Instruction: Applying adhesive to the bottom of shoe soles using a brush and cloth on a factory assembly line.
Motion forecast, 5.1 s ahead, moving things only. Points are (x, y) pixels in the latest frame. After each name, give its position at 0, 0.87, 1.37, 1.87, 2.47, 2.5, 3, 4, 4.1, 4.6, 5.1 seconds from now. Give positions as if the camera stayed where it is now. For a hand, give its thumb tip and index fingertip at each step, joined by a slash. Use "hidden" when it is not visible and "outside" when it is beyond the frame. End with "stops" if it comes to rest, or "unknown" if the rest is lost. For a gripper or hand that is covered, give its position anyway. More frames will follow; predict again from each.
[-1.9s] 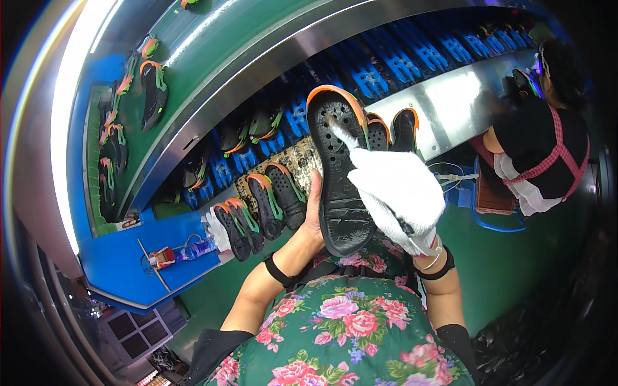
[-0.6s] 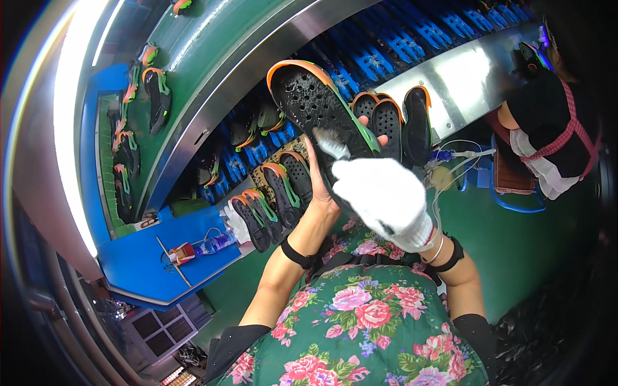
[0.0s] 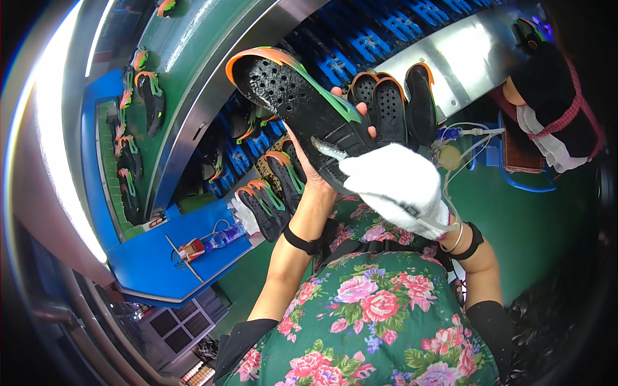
black sole with orange and green trim: (301, 114) (331, 106) (368, 108) (341, 100) (270, 120) (256, 117) (183, 79) (166, 71) stops
glue brush with feed tube: (334, 152) (326, 201) (328, 185) (328, 181) (351, 156) (357, 153) (341, 165) (336, 163) (333, 165) (342, 142) (342, 133)
left hand: (282, 119)/(335, 89) (281, 108)/(352, 94) (312, 103)/(355, 105) (302, 96)/(357, 93) (223, 151)/(288, 106) (205, 161)/(272, 104) (160, 85)/(178, 55) (213, 15)/(200, 4) outside outside outside
right hand: (365, 199)/(353, 184) (362, 226)/(350, 219) (368, 209)/(353, 203) (366, 189)/(359, 183) (382, 168)/(374, 154) (394, 161)/(384, 144) (363, 168)/(355, 154) (356, 164)/(347, 151) (352, 166)/(343, 154) (358, 145)/(353, 138) (354, 137)/(349, 130)

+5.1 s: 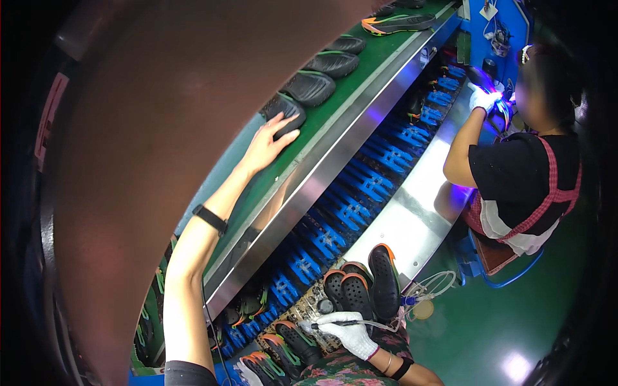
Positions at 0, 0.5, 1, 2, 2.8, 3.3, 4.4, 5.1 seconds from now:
glue brush with feed tube: (314, 326) (318, 325) (315, 340) (323, 344) (322, 347) (324, 336) (323, 341) (316, 344)
black sole with orange and green trim: (283, 112) (298, 94) (271, 157) (248, 177) (243, 180) (223, 229) (223, 229) (232, 198)
left hand: (296, 136)/(296, 116) (310, 118)/(308, 107) (270, 199)/(270, 181) (255, 211)/(249, 197) (254, 210)/(252, 195) (467, 208)/(492, 107) (530, 234)/(559, 143) (263, 218)/(251, 194)
right hand: (323, 328)/(319, 323) (329, 327)/(326, 321) (326, 339)/(321, 331) (334, 342)/(327, 334) (334, 346)/(326, 339) (337, 336)/(330, 329) (334, 341)/(329, 332) (327, 343)/(323, 336)

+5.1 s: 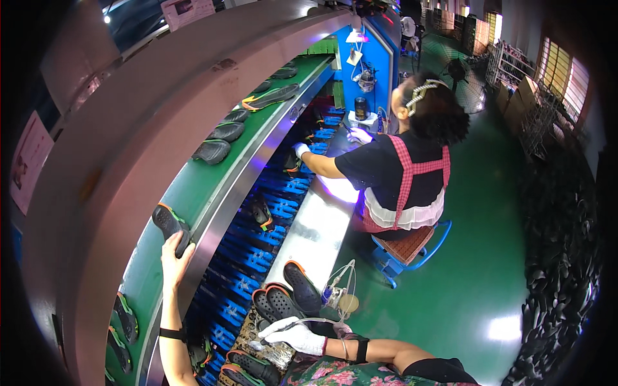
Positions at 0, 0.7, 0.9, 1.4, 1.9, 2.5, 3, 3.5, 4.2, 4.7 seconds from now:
black sole with orange and green trim: (172, 226) (172, 227) (172, 231) (172, 233) (172, 234) (171, 234) (168, 233) (167, 231) (163, 229) (160, 249)
left hand: (192, 249)/(182, 233) (190, 244)/(181, 231) (190, 247)/(181, 235) (191, 248)/(181, 236) (191, 248)/(181, 236) (190, 248)/(180, 237) (188, 250)/(178, 238) (184, 249)/(176, 237) (184, 246)/(174, 234) (173, 266)/(165, 257)

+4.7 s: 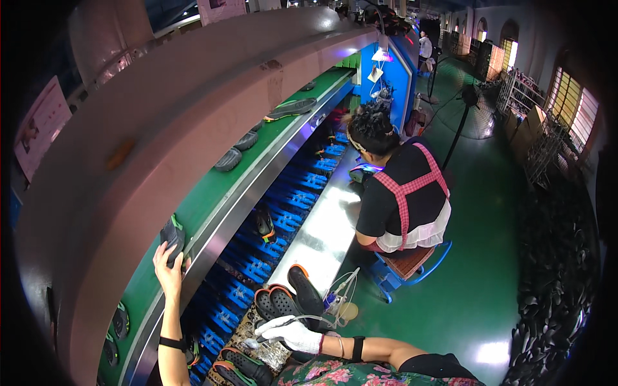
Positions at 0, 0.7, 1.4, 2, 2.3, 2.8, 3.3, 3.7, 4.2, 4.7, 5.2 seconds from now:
glue brush with feed tube: (257, 341) (265, 339) (266, 334) (265, 324) (263, 325) (263, 326) (263, 325) (259, 326) (263, 323) (258, 308) (263, 300)
black sole with orange and green trim: (173, 238) (182, 222) (203, 193) (207, 185) (204, 186) (203, 186) (202, 184) (204, 182) (196, 174) (197, 192) (197, 192)
black sole with orange and green trim: (291, 108) (291, 108) (291, 108) (291, 108) (291, 108) (291, 108) (291, 108) (291, 108) (291, 108) (291, 108) (270, 118)
left hand: (180, 257)/(174, 247) (192, 241)/(187, 231) (213, 204)/(209, 195) (210, 195)/(201, 183) (214, 200)/(198, 186) (212, 208)/(197, 191) (209, 205)/(197, 188) (214, 204)/(200, 187) (220, 179)/(205, 161) (289, 132)/(279, 117) (289, 122)/(263, 120)
right hand: (267, 334)/(260, 331) (276, 332)/(268, 328) (277, 329)/(270, 325) (278, 320)/(270, 317) (276, 320)/(268, 317) (275, 318)/(267, 316) (273, 320)/(266, 316) (272, 322)/(265, 319) (274, 320)/(268, 315) (269, 307)/(264, 303) (274, 299)/(270, 296)

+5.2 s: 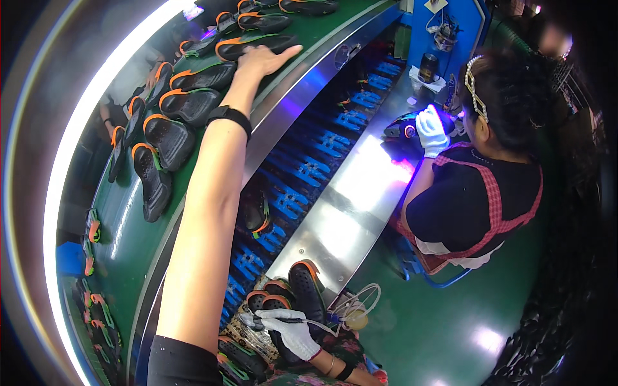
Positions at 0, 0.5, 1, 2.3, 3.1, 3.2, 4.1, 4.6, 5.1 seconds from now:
glue brush with feed tube: (254, 321) (254, 322) (237, 342) (231, 367) (237, 354) (236, 353) outside stops
black sole with orange and green trim: (153, 180) (153, 180) (153, 180) (143, 233) outside outside outside (259, 385) (267, 383)
black sole with orange and green trim: (256, 46) (197, 84) (197, 84) hidden hidden hidden hidden hidden hidden
left hand: (301, 51)/(262, 49) (263, 59)/(253, 30) (170, 204)/(153, 170) (133, 273)/(129, 256) (145, 378)/(147, 370) (147, 379)/(150, 371) (223, 375)/(260, 373) (228, 372)/(260, 367) (237, 370)/(268, 364)
right hand: (268, 322)/(263, 315) (268, 322)/(263, 316) (249, 343)/(243, 337) (242, 364)/(235, 358) (248, 355)/(241, 344) (248, 354)/(240, 344) outside/(243, 385) outside/(245, 383) outside/(247, 382)

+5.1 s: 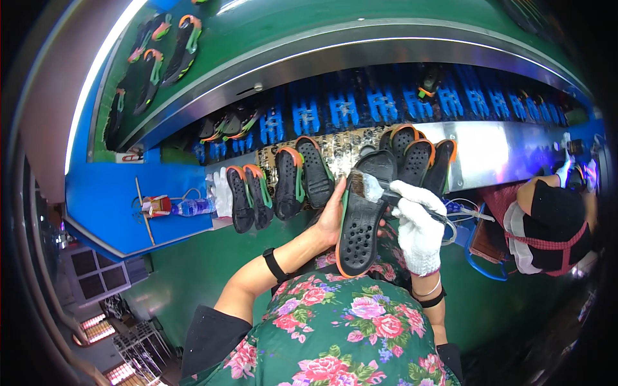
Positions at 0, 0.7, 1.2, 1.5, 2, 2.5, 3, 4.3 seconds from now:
glue brush with feed tube: (380, 193) (385, 190) (382, 189) (384, 182) (387, 161) (372, 173) (394, 170) (415, 188)
black sole with orange and green trim: (363, 212) (358, 203) (362, 205) (368, 198) (384, 200) (368, 186) (360, 182) (394, 160)
left hand: (339, 177)/(380, 192) (330, 165)/(376, 188) (329, 168)/(377, 188) (326, 164)/(384, 173) (348, 166)/(394, 171) (325, 159)/(385, 165) (328, 157)/(368, 157) (353, 120)/(424, 164)
right hand: (406, 206)/(402, 190) (406, 208)/(402, 191) (397, 207)/(398, 186) (402, 201)/(402, 186) (390, 208)/(388, 188) (392, 218)/(390, 197) (388, 218)/(393, 199) (416, 230)/(422, 219)

